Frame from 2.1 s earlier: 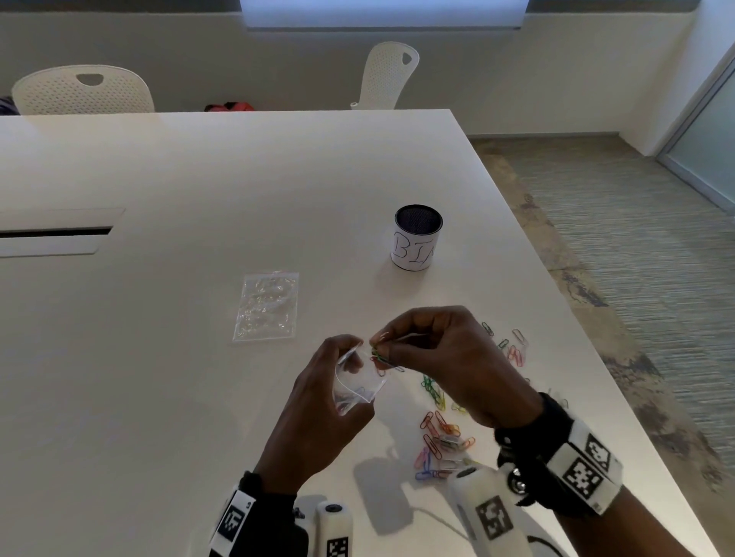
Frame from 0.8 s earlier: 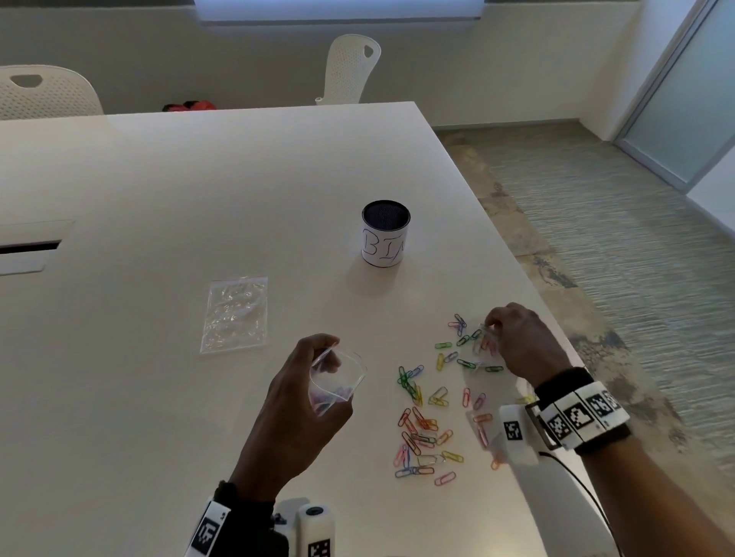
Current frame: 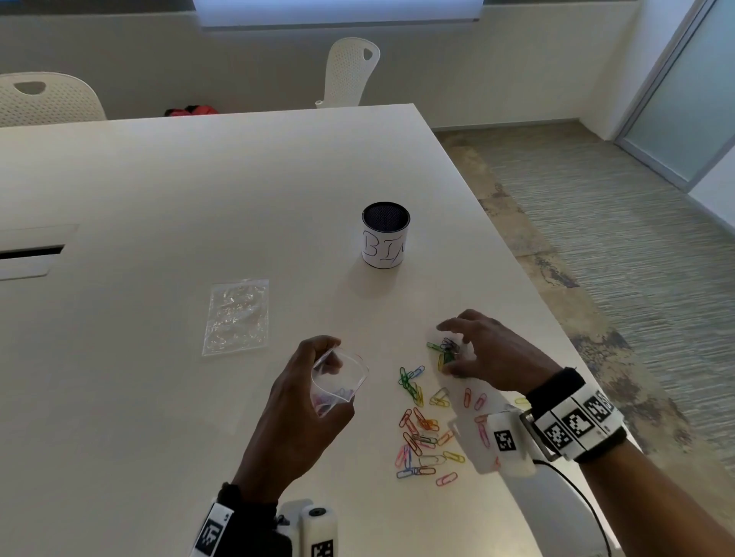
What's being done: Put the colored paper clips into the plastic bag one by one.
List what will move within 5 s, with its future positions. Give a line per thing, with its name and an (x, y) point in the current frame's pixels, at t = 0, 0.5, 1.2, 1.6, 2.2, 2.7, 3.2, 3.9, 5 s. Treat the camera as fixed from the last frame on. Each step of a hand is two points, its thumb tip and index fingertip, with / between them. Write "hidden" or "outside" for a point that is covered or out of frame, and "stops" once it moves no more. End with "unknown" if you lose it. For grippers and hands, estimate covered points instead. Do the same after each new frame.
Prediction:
clear plastic zip bag: (336, 381) (338, 384) (338, 387) (337, 387) (345, 385) stops
pinch of colored paper clips: (447, 349) (432, 364) (435, 359) (349, 369) hidden hidden hidden hidden hidden
pinch of colored paper clips: hidden hidden hidden hidden hidden hidden hidden (449, 385) (430, 379)
left hand: (346, 402)/(337, 346) (347, 405)/(338, 349) (350, 407)/(338, 351) (352, 404)/(341, 352) (358, 403)/(347, 348) (362, 408)/(357, 351) (360, 408)/(355, 352) (361, 407)/(352, 351) (359, 405)/(348, 350)
right hand: (445, 366)/(437, 330) (431, 364)/(420, 359) (439, 358)/(437, 350) (350, 376)/(349, 353) (398, 360)/(393, 353) (551, 424)/(545, 385) (472, 399)/(471, 365) (440, 411)/(444, 348) (435, 381)/(431, 372)

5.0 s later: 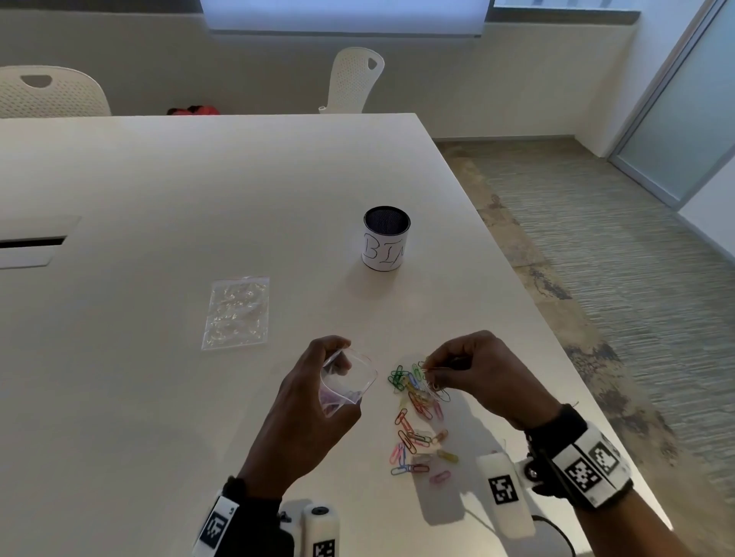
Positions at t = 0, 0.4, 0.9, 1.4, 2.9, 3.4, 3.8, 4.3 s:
pinch of colored paper clips: (426, 378) (356, 361) hidden hidden hidden hidden hidden hidden
pinch of colored paper clips: hidden hidden hidden (412, 386) (406, 400) (412, 393) (374, 364) hidden
right hand: (431, 380)/(427, 371) (358, 364)/(352, 354) (356, 365)/(344, 355) (416, 399)/(415, 344) (411, 403)/(399, 400) (419, 391)/(412, 385) (377, 360)/(377, 348) (376, 352)/(367, 343)

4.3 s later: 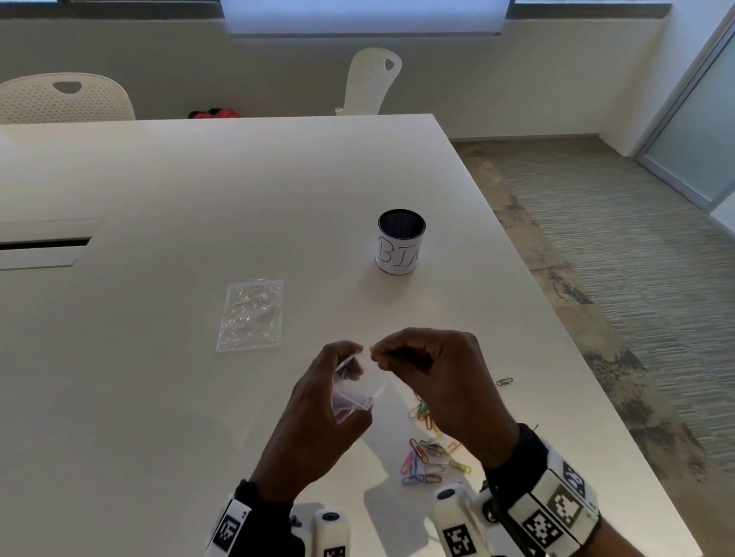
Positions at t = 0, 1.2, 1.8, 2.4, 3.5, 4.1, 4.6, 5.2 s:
pinch of colored paper clips: hidden (434, 425) (432, 418) (395, 361) hidden hidden hidden hidden
pinch of colored paper clips: hidden hidden hidden hidden (431, 410) (426, 403) (449, 401) (421, 429)
right hand: (389, 360)/(380, 351) (432, 441)/(411, 418) (440, 419)/(429, 420) (398, 372)/(394, 360) (490, 383)/(476, 377) (411, 411)/(415, 392) (435, 417)/(436, 385) (424, 429)/(419, 433)

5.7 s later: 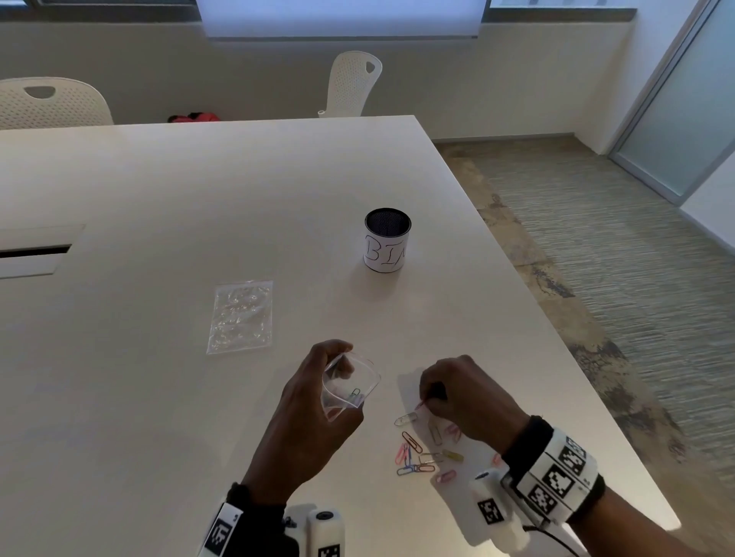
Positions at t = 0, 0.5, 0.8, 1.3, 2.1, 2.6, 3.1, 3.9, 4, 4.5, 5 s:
pinch of colored paper clips: (423, 403) (380, 367) hidden hidden hidden hidden hidden hidden hidden hidden hidden
pinch of colored paper clips: hidden hidden (408, 455) (411, 451) (424, 433) (429, 425) (386, 371) hidden hidden hidden hidden
pinch of colored paper clips: hidden hidden hidden hidden hidden hidden (452, 433) (452, 433) (452, 433) (451, 431) (434, 419)
right hand: (434, 400)/(427, 406) (379, 367)/(377, 359) (360, 364)/(349, 355) (407, 471)/(391, 425) (433, 458)/(414, 441) (430, 417)/(423, 426) (392, 375)/(388, 371) (503, 415)/(503, 402) (524, 464)/(522, 433) (448, 439)/(454, 424) (425, 444)/(431, 395)

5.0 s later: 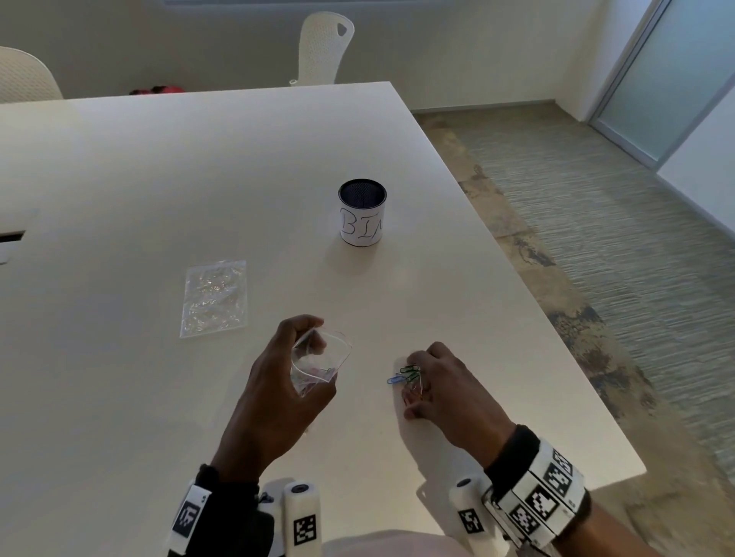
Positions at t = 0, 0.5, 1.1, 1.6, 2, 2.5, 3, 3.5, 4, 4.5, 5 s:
pinch of colored paper clips: (411, 387) (397, 382) (402, 373) (356, 334) hidden hidden hidden hidden hidden hidden hidden
pinch of colored paper clips: hidden hidden hidden (396, 384) (396, 384) (401, 383) (389, 376) (391, 376) (347, 327) hidden hidden
green paper clip: (407, 370) hidden hidden (385, 368) stops
right hand: (404, 412)/(409, 365) (402, 379)/(396, 383) (412, 374)/(410, 372) (360, 332)/(361, 325) (341, 332)/(331, 323) (396, 404)/(386, 353) (397, 379)/(394, 375) (399, 374)/(394, 374) (358, 323)/(356, 317) (356, 329)/(352, 321) (371, 385)/(358, 371)

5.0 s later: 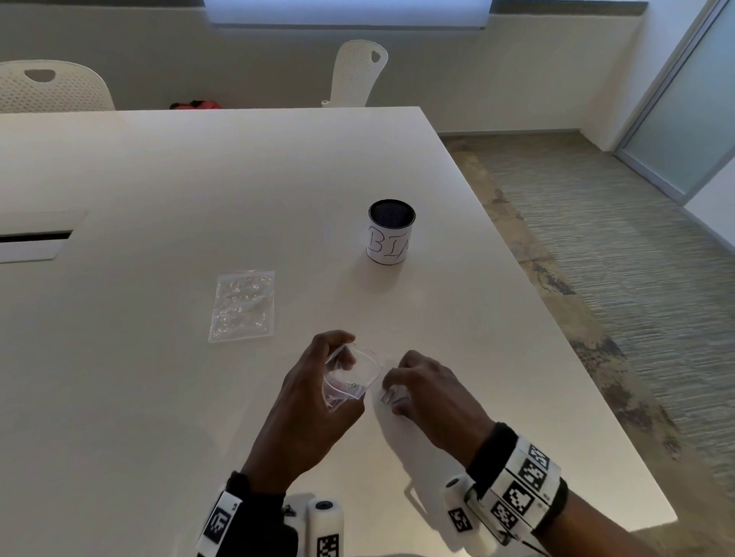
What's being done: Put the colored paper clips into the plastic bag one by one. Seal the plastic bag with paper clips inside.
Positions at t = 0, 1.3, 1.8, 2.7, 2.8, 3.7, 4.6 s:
clear plastic zip bag: (349, 377) (347, 374) (349, 372) (336, 374) (332, 376) (354, 366) (382, 401)
left hand: (362, 398)/(352, 343) (358, 395)/(350, 340) (358, 393)/(350, 338) (359, 394)/(338, 335) (359, 397)/(333, 332) (312, 358)/(320, 351) (377, 362)/(376, 356)
right hand: (394, 405)/(381, 389) (407, 370)/(406, 366) (419, 399)/(413, 389) (335, 401)/(337, 384) (340, 392)/(339, 385) (398, 348)/(388, 347) (396, 362)/(393, 349)

